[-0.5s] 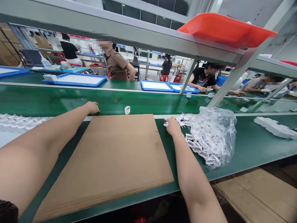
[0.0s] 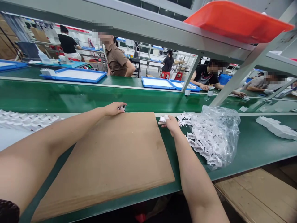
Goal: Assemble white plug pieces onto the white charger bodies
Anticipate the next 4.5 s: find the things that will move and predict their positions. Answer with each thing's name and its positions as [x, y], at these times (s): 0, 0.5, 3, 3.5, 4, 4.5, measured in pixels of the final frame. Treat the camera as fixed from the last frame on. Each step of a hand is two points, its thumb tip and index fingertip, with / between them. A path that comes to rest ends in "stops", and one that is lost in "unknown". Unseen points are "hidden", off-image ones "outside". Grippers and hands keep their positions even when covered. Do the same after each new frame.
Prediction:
white charger body: [110, 113] [127, 124] [14, 140] hidden hidden hidden
white charger body: [123, 108] [136, 127] [125, 123] [125, 123] [137, 123] [140, 125]
white plug piece: [163, 120] [156, 122] hidden hidden hidden hidden
white plug piece: hidden hidden [170, 123] [168, 122] [163, 120] [152, 120]
left hand: [124, 112]/[126, 105] [133, 129]/[137, 118] [49, 139]/[31, 137] [90, 124]/[93, 110] [136, 130]/[138, 122] [144, 128]/[143, 123]
right hand: [163, 118]/[161, 117] [156, 124]/[154, 121] [172, 124]/[170, 120] [173, 124]/[168, 119] [163, 124]/[161, 117] [149, 120]/[151, 119]

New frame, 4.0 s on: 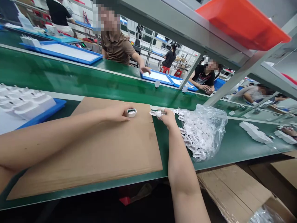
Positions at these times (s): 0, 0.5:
white plug piece: [158, 113] [148, 111]
left hand: [130, 119]/[133, 112] [138, 118]/[138, 114]
right hand: [158, 116]/[157, 110] [146, 111]/[147, 110]

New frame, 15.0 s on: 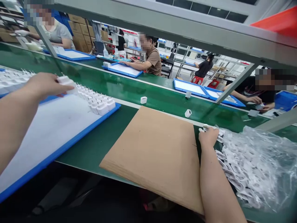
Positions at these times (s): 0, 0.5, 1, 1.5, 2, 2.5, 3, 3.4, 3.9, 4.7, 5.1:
white charger body: [144, 100] [144, 100] hidden hidden hidden [164, 115] [158, 114] stops
white charger body: [188, 113] [188, 113] [188, 113] [183, 103] [199, 120] [194, 129] [182, 119] [180, 119] [180, 123] [74, 93] [86, 105]
white plug piece: [204, 129] [191, 128] [185, 129] [185, 128] [185, 126] [185, 124] [179, 124] [177, 124] [176, 125] [72, 88] [83, 102]
white plug piece: hidden hidden hidden hidden hidden hidden hidden hidden hidden [206, 132] [198, 126]
right hand: [201, 130]/[204, 127] [194, 132]/[190, 127] [185, 128]/[186, 124] [184, 129]/[183, 125] [185, 127]/[186, 123] [184, 124]/[184, 120] [179, 124]/[178, 119] [180, 128]/[174, 124] [178, 126]/[177, 119] [204, 136]/[206, 132] [198, 127]/[199, 124]

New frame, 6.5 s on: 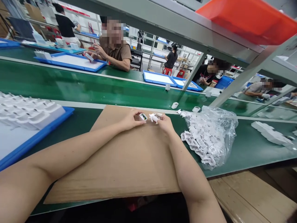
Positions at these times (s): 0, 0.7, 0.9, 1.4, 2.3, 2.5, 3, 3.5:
white plug piece: [154, 118] [152, 117] [155, 117] [147, 116] stops
left hand: [145, 123]/[144, 114] [146, 124]/[144, 115] [146, 123]/[144, 118] [147, 123]/[145, 119] [146, 123]/[147, 116] [146, 123]/[146, 118] stops
right hand: [153, 118]/[152, 114] [150, 116]/[151, 112] [152, 115]/[155, 111] [149, 116]/[146, 112] [147, 118]/[142, 114] stops

